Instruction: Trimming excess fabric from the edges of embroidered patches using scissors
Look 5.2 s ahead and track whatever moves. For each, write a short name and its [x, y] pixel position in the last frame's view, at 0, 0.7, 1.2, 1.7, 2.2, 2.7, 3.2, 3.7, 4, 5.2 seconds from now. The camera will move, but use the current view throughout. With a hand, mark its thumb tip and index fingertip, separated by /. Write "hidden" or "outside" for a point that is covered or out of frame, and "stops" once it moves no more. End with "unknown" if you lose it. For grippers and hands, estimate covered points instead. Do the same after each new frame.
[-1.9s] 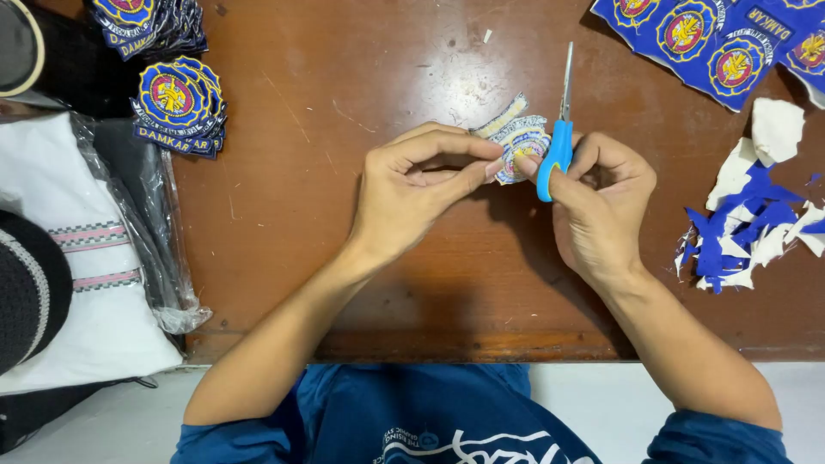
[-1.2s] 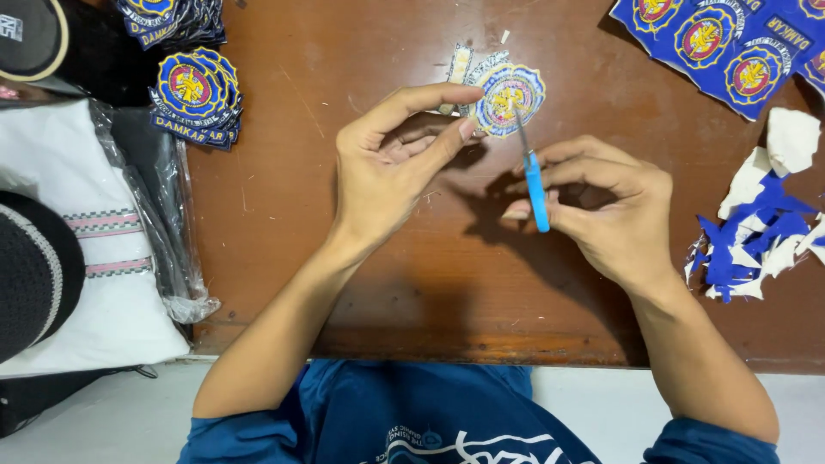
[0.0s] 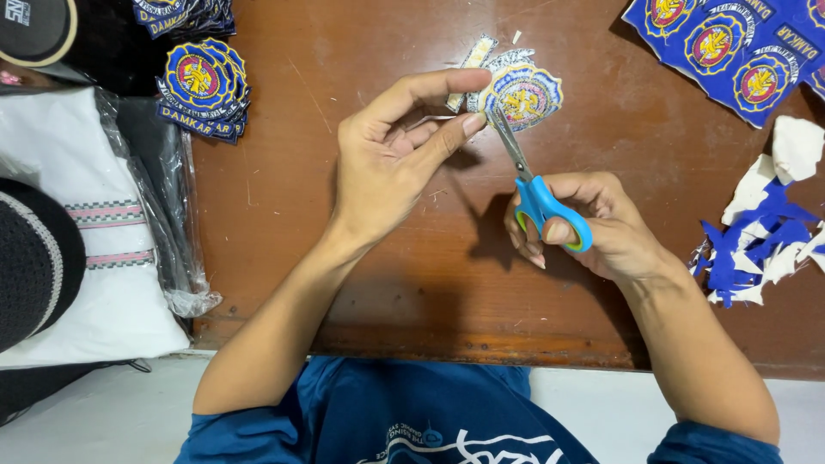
blue-handled scissors: [530, 183] [535, 183] [532, 182] [532, 181] [518, 184] [515, 179] [511, 178] [571, 158] [613, 122] [599, 138]
embroidered DAMKAR patch: [513, 90] [515, 92] [516, 94] [511, 85] [512, 97] [514, 92] [515, 89] [521, 97] [551, 140] [544, 144]
left hand: [480, 126]/[478, 84] [478, 126]/[479, 85] [477, 125]/[476, 81] [478, 126]/[483, 91] [477, 131]/[476, 82] [478, 127]/[473, 81] [480, 128]/[473, 82] [486, 133]/[483, 90] [523, 168]/[526, 146] [509, 170]/[512, 156]
right hand: [549, 236]/[533, 237] [567, 230]/[525, 229] [566, 229]/[537, 241] [564, 228]/[519, 223] [539, 239]/[502, 220] [535, 231]/[493, 205] [524, 229]/[502, 223] [543, 219]/[540, 199] [560, 160]/[606, 178] [547, 169]/[602, 192]

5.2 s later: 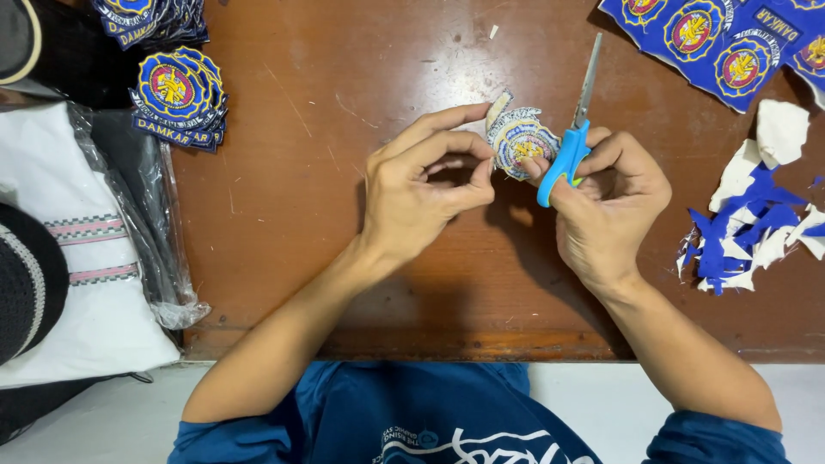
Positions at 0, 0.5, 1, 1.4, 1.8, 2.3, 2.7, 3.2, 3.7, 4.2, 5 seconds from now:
blue-handled scissors: [576, 130] [565, 152] [499, 186] [498, 186] [499, 184] [501, 184] [499, 184] [500, 183] [507, 180] [566, 112] [597, 102]
embroidered DAMKAR patch: [521, 139] [500, 111] [483, 91] [481, 93] [480, 96] [478, 97] [481, 97] [480, 100] [451, 89] [517, 148] [536, 130]
left hand: [487, 167]/[489, 153] [471, 149]/[464, 126] [455, 135]/[446, 113] [451, 131]/[447, 116] [445, 128]/[446, 114] [443, 125]/[446, 117] [451, 133]/[445, 118] [451, 136]/[445, 121] [446, 132]/[443, 118] [483, 188]/[482, 175] [494, 171]/[497, 153]
right hand: [526, 164]/[582, 186] [533, 208]/[557, 214] [511, 237]/[525, 247] [504, 237]/[530, 242] [502, 234]/[544, 239] [500, 233]/[549, 237] [506, 235]/[536, 240] [507, 231]/[533, 239] [513, 232]/[539, 238] [534, 152]/[583, 173] [551, 140]/[596, 171]

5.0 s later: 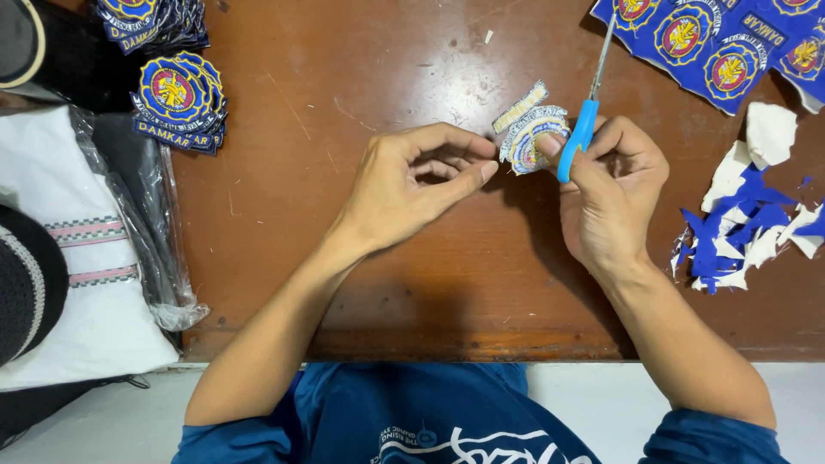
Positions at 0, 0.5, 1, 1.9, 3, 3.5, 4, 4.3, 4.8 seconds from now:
blue-handled scissors: [590, 104] [556, 122] [564, 126] [546, 136] [489, 187] [489, 183] [505, 170] [549, 127] [572, 143]
embroidered DAMKAR patch: [531, 133] [524, 144] [527, 145] [513, 151] [482, 121] [480, 117] [471, 128] [507, 164] [523, 158]
left hand: [491, 172]/[494, 155] [490, 173]/[495, 161] [494, 165]/[496, 156] [477, 167]/[479, 163] [432, 125]/[440, 131] [427, 123]/[437, 129] [438, 125]/[438, 127] [479, 162]/[475, 153] [488, 166]/[484, 151]
right hand: [546, 142]/[590, 172] [521, 165]/[569, 184] [522, 163]/[571, 191] [515, 172]/[558, 197] [499, 227]/[508, 253] [500, 221]/[507, 249] [505, 218]/[509, 236] [518, 166]/[558, 195] [528, 170]/[574, 206]

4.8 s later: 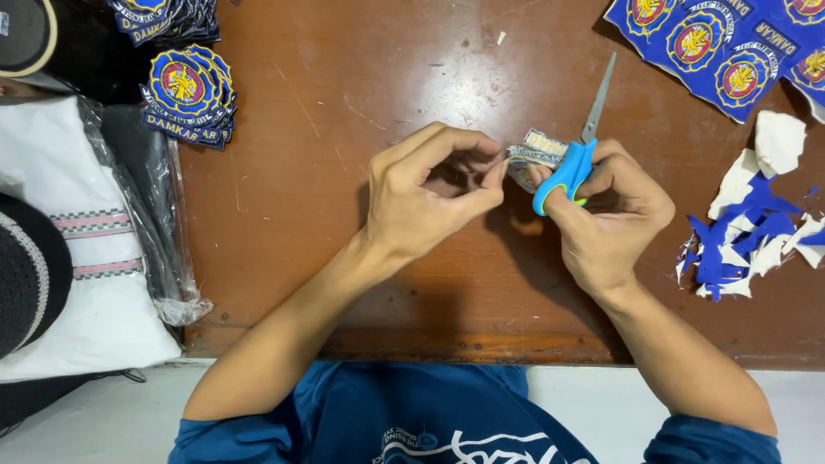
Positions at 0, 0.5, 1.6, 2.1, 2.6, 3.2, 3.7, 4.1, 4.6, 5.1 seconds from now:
blue-handled scissors: [583, 146] [567, 166] [582, 157] [585, 140] [570, 151] [518, 177] [531, 171] [531, 171] [529, 170] [577, 122]
embroidered DAMKAR patch: [534, 160] [528, 164] [531, 157] [531, 157] [511, 129] [504, 120] [504, 116] [506, 119] [505, 120] [523, 153]
left hand: [499, 166]/[496, 152] [496, 158]/[500, 152] [492, 159]/[494, 154] [496, 154]/[496, 158] [482, 147]/[473, 140] [467, 126]/[465, 119] [465, 122]/[464, 114] [466, 125]/[466, 116] [466, 121]/[465, 114] [476, 131]/[482, 126]
right hand: [538, 172]/[584, 209] [539, 186]/[571, 220] [540, 176]/[579, 212] [535, 167]/[581, 204] [530, 194]/[568, 223] [546, 211]/[539, 249] [580, 184]/[557, 247] [580, 183]/[557, 246] [575, 184]/[556, 249] [537, 163]/[578, 195]

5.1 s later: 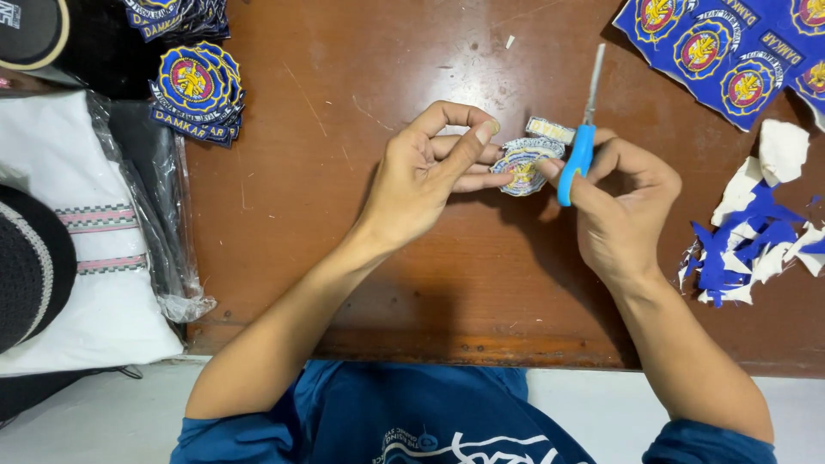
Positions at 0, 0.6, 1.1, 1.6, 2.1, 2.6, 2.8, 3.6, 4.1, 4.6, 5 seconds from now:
blue-handled scissors: [585, 129] [597, 123] [601, 120] [594, 122] [588, 129] [564, 134] [525, 154] [511, 179] [507, 175] [510, 180] [518, 175]
embroidered DAMKAR patch: [531, 159] [540, 154] [546, 153] [541, 154] [536, 156] [457, 98] [446, 93] [438, 95] stops
left hand: [486, 136]/[491, 131] [495, 166]/[507, 147] [488, 143]/[478, 160] [509, 180]/[512, 155] [475, 112]/[497, 130] [469, 142]/[469, 109] [468, 116]/[472, 104] [462, 122]/[462, 106] stops
right hand: [544, 169]/[584, 201] [552, 158]/[598, 196] [562, 154]/[606, 188] [556, 155]/[602, 192] [552, 170]/[592, 195] [528, 181]/[544, 172] [503, 210]/[520, 197] [502, 238]/[536, 230] [498, 236]/[534, 233] [501, 241]/[534, 234] [506, 230]/[533, 230]

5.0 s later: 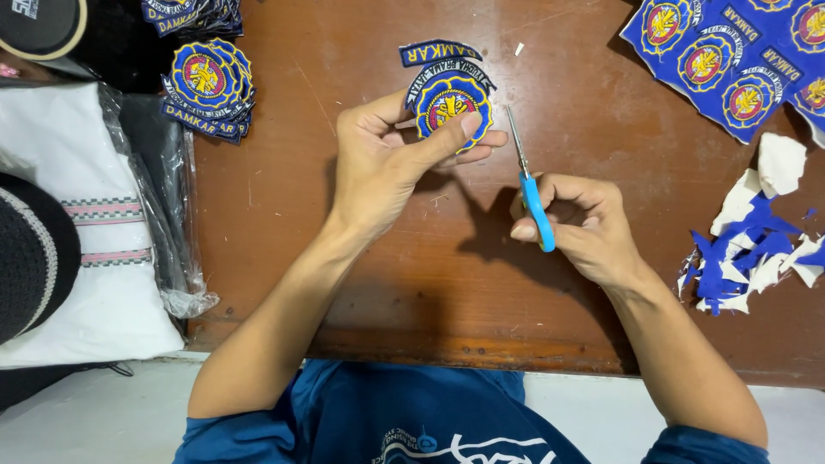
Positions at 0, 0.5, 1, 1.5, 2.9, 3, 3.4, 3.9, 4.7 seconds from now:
embroidered DAMKAR patch: [450, 97] [457, 116] [466, 142] stops
left hand: [478, 124]/[478, 109] [475, 118]/[476, 109] [484, 135]/[477, 131] [486, 134]/[491, 134] stops
right hand: [514, 233]/[541, 234] [507, 238]/[537, 235] [513, 246]/[538, 239] [517, 249]/[541, 239] [508, 242]/[531, 238] stops

